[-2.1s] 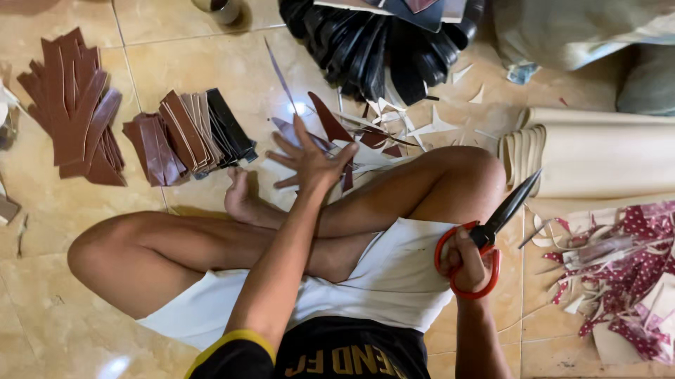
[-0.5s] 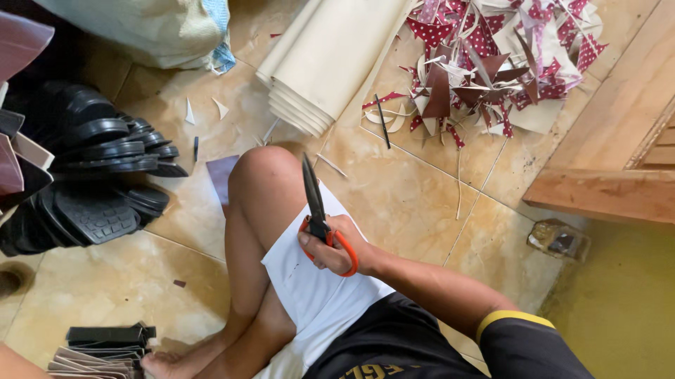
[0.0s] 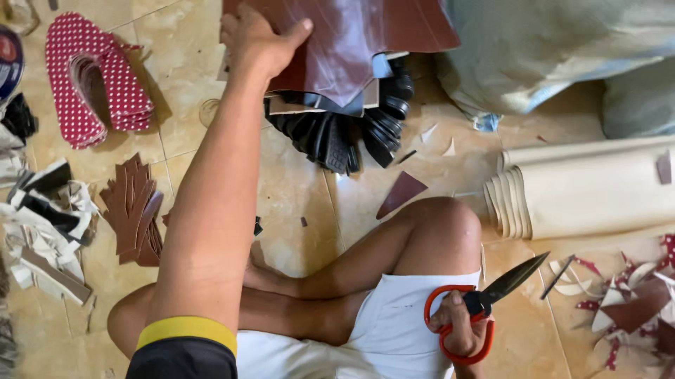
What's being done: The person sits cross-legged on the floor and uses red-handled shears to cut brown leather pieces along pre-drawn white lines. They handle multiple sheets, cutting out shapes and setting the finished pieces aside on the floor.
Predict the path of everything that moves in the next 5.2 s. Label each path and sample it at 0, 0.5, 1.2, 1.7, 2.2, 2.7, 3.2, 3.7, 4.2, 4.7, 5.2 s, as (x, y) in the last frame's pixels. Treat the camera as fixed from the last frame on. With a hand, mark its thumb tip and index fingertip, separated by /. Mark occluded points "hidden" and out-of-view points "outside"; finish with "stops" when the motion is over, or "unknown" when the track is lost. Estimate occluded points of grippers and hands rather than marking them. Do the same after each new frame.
red-handled shears: (477, 304) (477, 293) (491, 360) (437, 347) (427, 323) (427, 334) (424, 330) (436, 347) (431, 337) (424, 330) (427, 343)
large brown leather sheet with white lines: (343, 32) (335, 33) (397, 198) (395, 202) (386, 205) (388, 205) (388, 204) (392, 209) (395, 206) (397, 204) (391, 210)
left hand: (309, 25)/(237, 2) (276, 42)/outside (358, 228)/(369, 194) (366, 244)/(367, 212) (358, 250)/(355, 225) (364, 254)/(359, 226) (357, 255)/(351, 227) (364, 260)/(363, 230) (360, 256)/(359, 227) (368, 261)/(363, 226) (366, 262)/(361, 232)
right hand: (455, 295)/(448, 312) (451, 275)/(447, 288) (470, 358)/(468, 362) (422, 351)/(423, 354) (415, 332)/(416, 334) (414, 342)/(424, 362) (412, 341)/(416, 353) (423, 357)/(436, 372) (418, 349)/(425, 358) (415, 343)/(421, 354) (416, 352)/(426, 368)

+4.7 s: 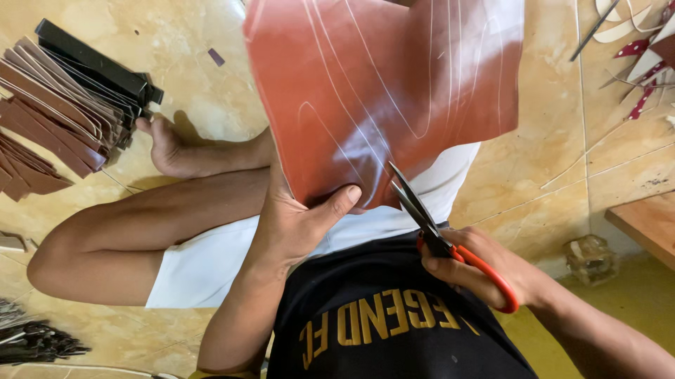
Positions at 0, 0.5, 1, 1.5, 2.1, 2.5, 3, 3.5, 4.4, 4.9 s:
red-handled shears: (437, 242) (440, 249) (429, 235) (434, 241) (427, 233) (412, 208) (407, 210) (392, 188) (380, 183) (387, 164)
large brown leather sheet with white lines: (382, 89) (374, 100) (379, 114) (388, 122) (384, 135) (391, 142) (387, 148) (383, 157) (393, 153) (422, 115)
left hand: (353, 193)/(331, 139) (350, 191)/(331, 145) (369, 213)/(359, 170) (370, 220)/(361, 176) (367, 230)/(359, 177) (369, 244)/(351, 176) (314, 171)/(289, 110) (314, 181)/(299, 114) (309, 160)/(293, 122) (249, 163)/(192, 101)
right hand: (429, 264)/(436, 266) (429, 265)/(441, 273) (420, 251)/(421, 245) (424, 257)/(425, 251) (425, 252)/(428, 253) (411, 231)/(397, 205) (410, 231)/(412, 221) (391, 212)/(383, 192) (369, 208)/(370, 194) (381, 180)/(391, 197)

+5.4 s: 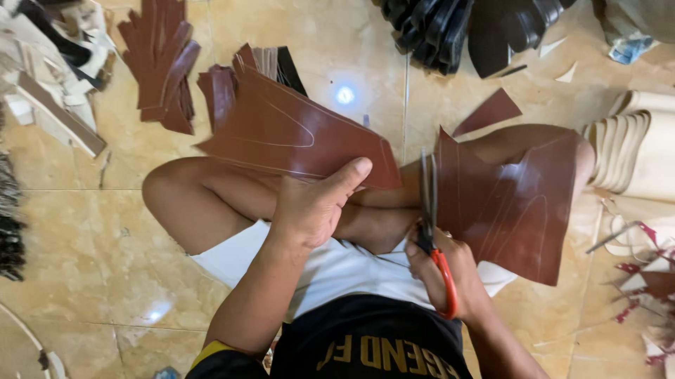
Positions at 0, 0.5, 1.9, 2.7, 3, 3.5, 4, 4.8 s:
red-handled shears: (428, 239) (420, 219) (466, 192) (419, 255) (440, 247) (411, 230) (407, 221) (410, 221)
tapered brown leather piece: (295, 137) (314, 135) (363, 158) (400, 101) (400, 142) (410, 104) (400, 95) (391, 103)
left hand: (358, 163)/(347, 137) (388, 172)/(388, 152) (351, 206)/(369, 175) (347, 129)/(319, 71) (354, 140)/(361, 107) (373, 164)/(361, 99) (374, 176)/(359, 107) (375, 178)/(363, 98)
right hand: (414, 248)/(416, 248) (399, 230)/(406, 206) (446, 194)/(427, 196) (399, 257)/(398, 255) (411, 254)/(409, 253) (387, 241)/(392, 226) (384, 231)/(392, 227) (383, 226)/(393, 225)

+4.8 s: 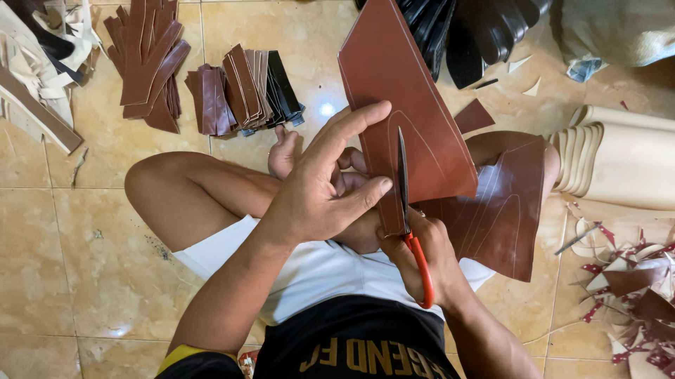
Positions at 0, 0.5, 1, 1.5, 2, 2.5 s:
red-handled shears: (407, 230) (403, 235) (416, 226) (411, 263) (419, 268) (426, 270)
tapered brown leather piece: (403, 116) (394, 138) (396, 161) (361, 234) (427, 166) (415, 140)
left hand: (381, 185)/(377, 109) (375, 159)/(374, 102) (363, 163)/(354, 117) (348, 221)/(388, 132) (368, 225)/(403, 167) (383, 225)/(386, 148)
right hand: (381, 233)/(389, 233) (383, 256)/(390, 251) (389, 239)/(390, 248) (419, 291)/(422, 301) (427, 295)/(411, 293) (409, 290)/(397, 266)

